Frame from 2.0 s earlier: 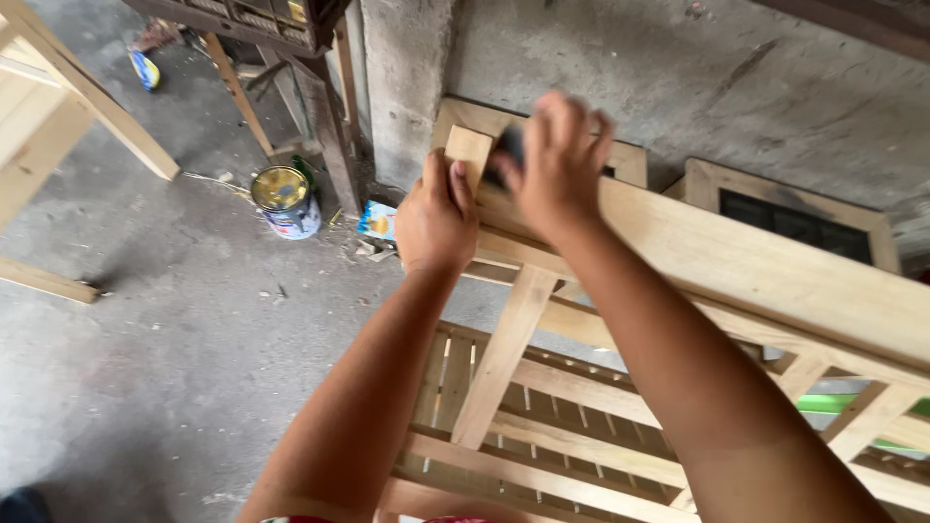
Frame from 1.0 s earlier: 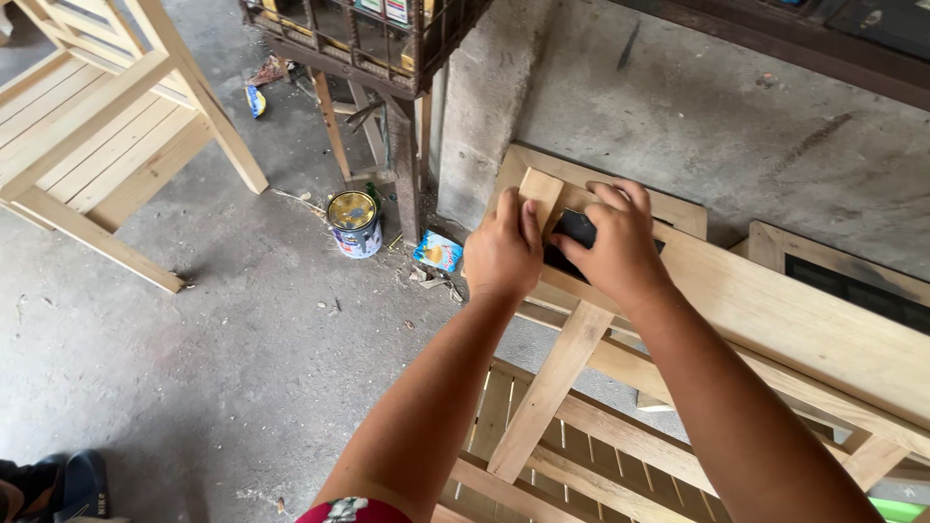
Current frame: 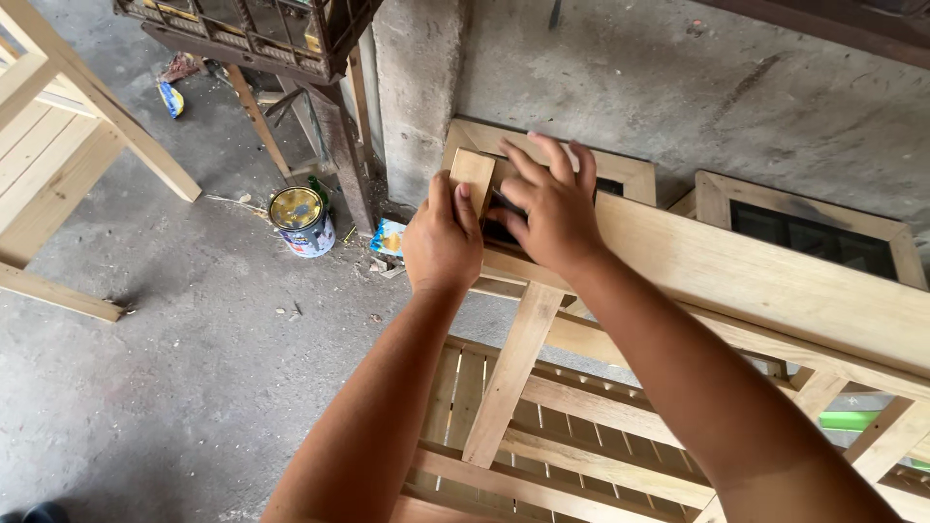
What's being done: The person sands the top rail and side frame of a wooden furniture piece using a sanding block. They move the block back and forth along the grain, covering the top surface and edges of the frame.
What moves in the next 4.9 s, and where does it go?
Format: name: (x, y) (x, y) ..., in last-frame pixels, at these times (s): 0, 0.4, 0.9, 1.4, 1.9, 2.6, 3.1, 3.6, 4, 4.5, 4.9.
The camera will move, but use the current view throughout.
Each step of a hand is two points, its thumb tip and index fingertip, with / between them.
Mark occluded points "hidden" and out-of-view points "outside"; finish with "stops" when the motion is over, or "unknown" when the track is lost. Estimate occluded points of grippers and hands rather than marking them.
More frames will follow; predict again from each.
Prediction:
black sanding block: (511, 224) (511, 233) (523, 172) (506, 230) (521, 186) (519, 179) (513, 207) (512, 220) (515, 215) (559, 240) (639, 227)
left hand: (463, 185)/(453, 178) (461, 186)/(450, 180) (459, 185)/(447, 180) (457, 186)/(445, 174) (458, 186)/(447, 176) (454, 187)/(444, 176) (434, 216)/(433, 199) (432, 219)/(432, 205) (435, 218)/(435, 203) (432, 214)/(432, 201) (565, 305)/(516, 225)
right hand: (501, 203)/(523, 193) (505, 206)/(517, 192) (499, 178)/(529, 178) (490, 206)/(515, 197) (498, 189)/(528, 184) (497, 184)/(528, 179) (493, 202)/(520, 177) (494, 204)/(511, 190) (491, 214)/(524, 202) (531, 246)/(564, 210) (641, 196)/(677, 187)

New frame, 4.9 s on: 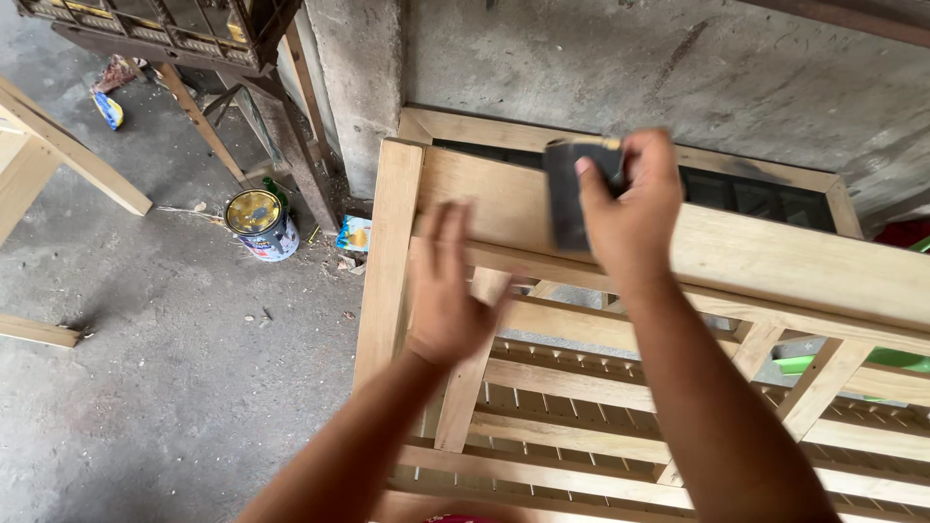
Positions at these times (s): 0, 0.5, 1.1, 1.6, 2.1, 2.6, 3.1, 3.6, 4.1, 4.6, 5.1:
black sanding block: (584, 192) (416, 206) (386, 193) (377, 166) (378, 172) (383, 176) (387, 172) (424, 235) (460, 229) (541, 206) (429, 191)
left hand: (521, 274)/(464, 200) (398, 239)/(436, 207) (377, 225)/(373, 185) (378, 198)/(376, 170) (369, 226)/(357, 205) (358, 208)/(351, 190) (397, 204)/(409, 177) (467, 240)/(461, 238) (488, 246)/(499, 229) (555, 247)/(587, 221) (446, 229)/(477, 195)
right hand: (583, 162)/(615, 150) (578, 227)/(597, 212) (539, 222)/(577, 174) (536, 223)/(573, 174) (535, 224)/(570, 174) (539, 222)/(573, 175) (536, 221)/(570, 173) (640, 243)/(670, 205) (693, 247)/(736, 204) (700, 271)/(736, 223) (699, 286)/(735, 230)

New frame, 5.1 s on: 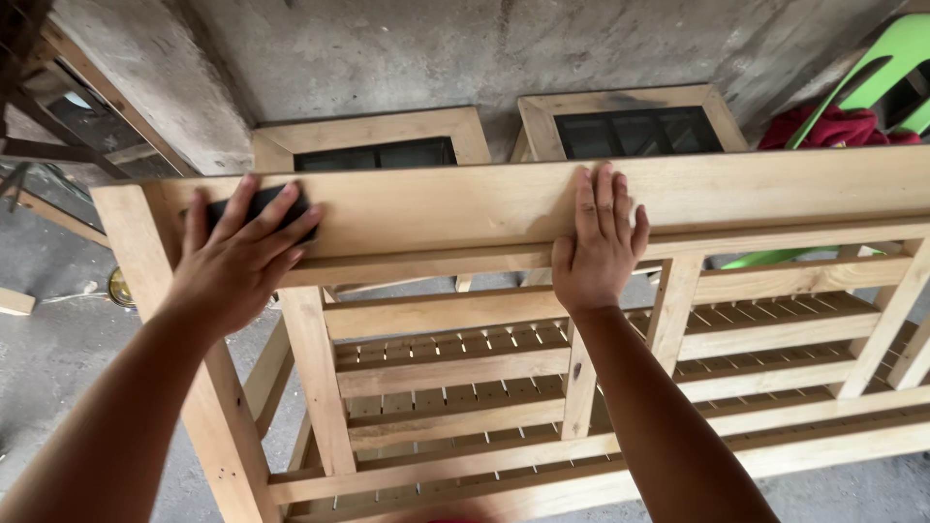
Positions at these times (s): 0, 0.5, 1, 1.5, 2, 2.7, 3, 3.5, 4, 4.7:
black sanding block: (262, 216) (419, 184) (469, 197) (525, 196) (497, 183) (393, 191) (361, 211) (498, 204) (323, 222) (355, 209)
left hand: (297, 251)/(318, 206) (441, 248)/(470, 207) (494, 246)/(523, 202) (535, 243)/(567, 209) (513, 235)/(540, 190) (422, 234)/(448, 201) (386, 244)/(424, 235) (526, 251)/(548, 229) (355, 262)/(391, 231) (382, 248)/(408, 229)
right hand: (572, 235)/(586, 171) (574, 232)/(588, 170) (575, 238)/(613, 179) (658, 168)/(666, 137) (661, 165)/(649, 152) (538, 174)/(540, 156) (547, 174)/(545, 154) (558, 168)/(553, 150) stops

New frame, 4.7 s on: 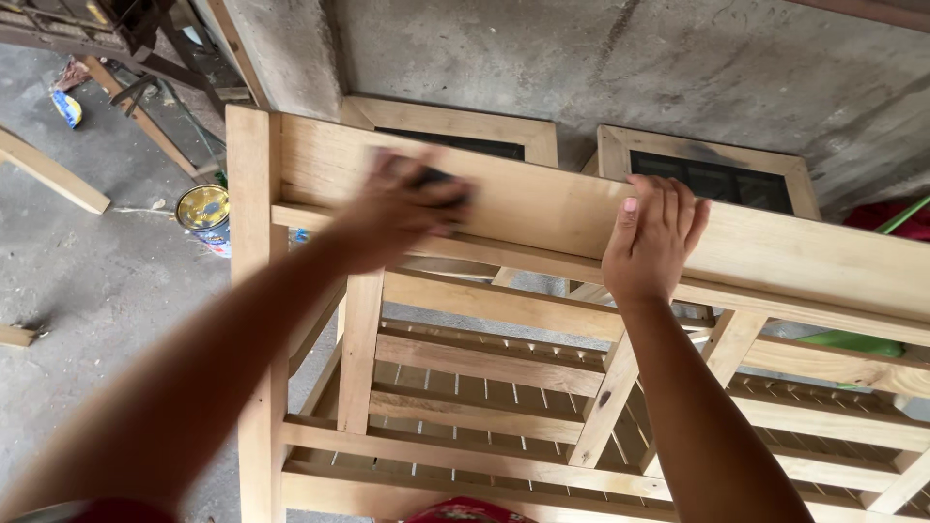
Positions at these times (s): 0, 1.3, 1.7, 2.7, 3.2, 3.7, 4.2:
black sanding block: (424, 190) (375, 122) (493, 187) (469, 203) (653, 221) (619, 201) (447, 181)
left hand: (439, 233)/(467, 222) (411, 154)/(425, 118) (503, 232)/(528, 217) (485, 253)/(513, 235) (646, 258)/(677, 238) (630, 241)/(654, 220) (476, 222)/(508, 193)
right hand: (631, 198)/(630, 179) (642, 192)/(642, 177) (635, 195)/(635, 178) (761, 221)/(739, 195) (767, 228)/(768, 193) (752, 225)/(754, 191) (755, 227)/(750, 196)

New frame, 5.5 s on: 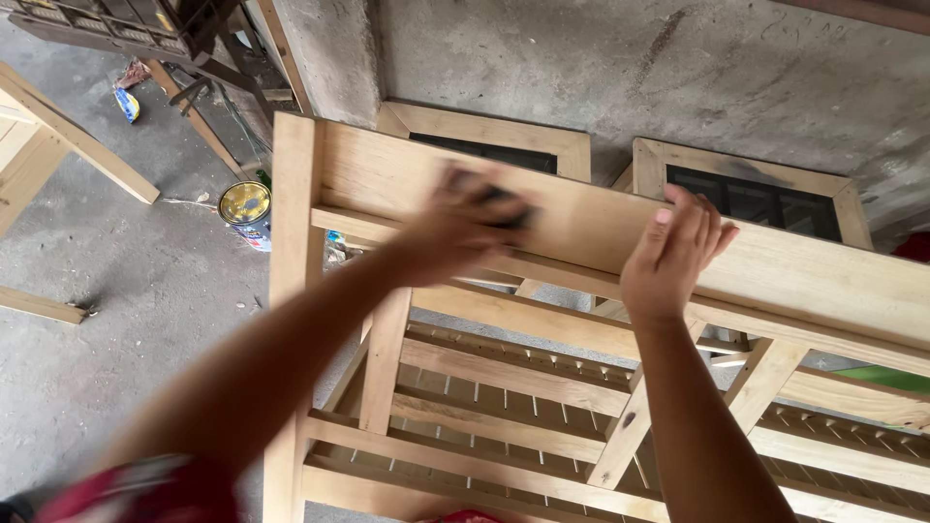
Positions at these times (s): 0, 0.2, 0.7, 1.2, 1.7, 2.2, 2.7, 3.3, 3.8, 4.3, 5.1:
black sanding block: (485, 202) (549, 216) (497, 194) (722, 234) (488, 178) (749, 256) (698, 258) (669, 253) (623, 244) (540, 226) (490, 219)
left hand: (502, 251)/(534, 236) (563, 262)/(592, 247) (518, 248)/(546, 227) (749, 298)/(772, 276) (524, 201)/(543, 172) (747, 316)/(783, 302) (712, 310)/(741, 293) (684, 298)/(710, 284) (638, 287)/(660, 276) (567, 268)/(575, 256) (508, 258)/(523, 248)
right hand: (665, 210)/(665, 191) (671, 215)/(669, 196) (684, 222)/(666, 200) (843, 250)/(810, 232) (830, 273)/(840, 232) (856, 280)/(869, 227) (831, 261)/(846, 218) (800, 258)/(824, 219) (784, 260)/(810, 223) (787, 257)/(809, 222) (796, 254)/(817, 221)

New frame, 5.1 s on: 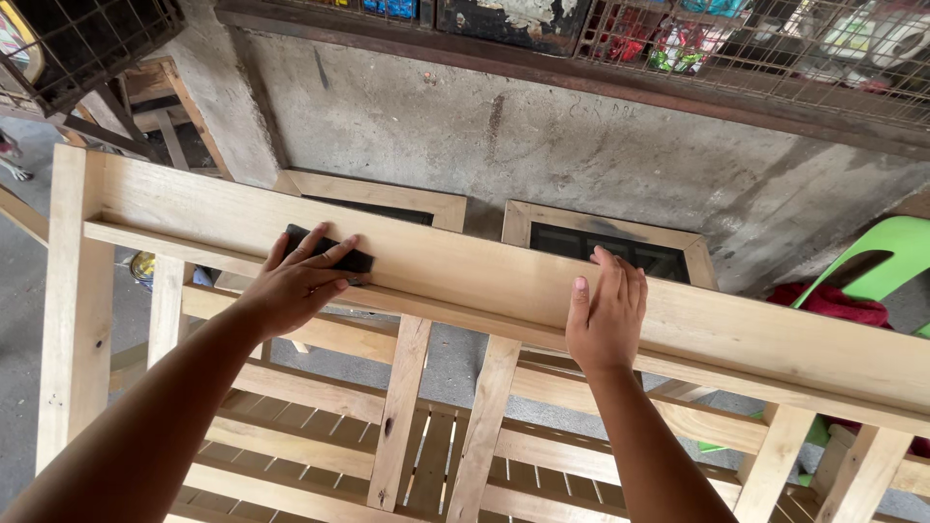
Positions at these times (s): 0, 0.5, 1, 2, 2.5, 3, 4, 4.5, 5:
black sanding block: (327, 256) (506, 281) (406, 251) (494, 253) (503, 260) (614, 286) (529, 283) (582, 295) (591, 291)
left hand: (343, 291)/(365, 285) (518, 321)/(545, 305) (428, 278)/(452, 264) (523, 292)/(543, 261) (525, 278)/(539, 249) (632, 330)/(658, 301) (552, 326)/(572, 308) (603, 340)/(616, 324) (614, 335)/(626, 315)
right hand: (580, 279)/(597, 252) (586, 278)/(602, 249) (591, 283)/(609, 256) (646, 293)/(641, 253) (699, 308)/(711, 270) (692, 306)/(701, 271) (698, 312)/(704, 279) stops

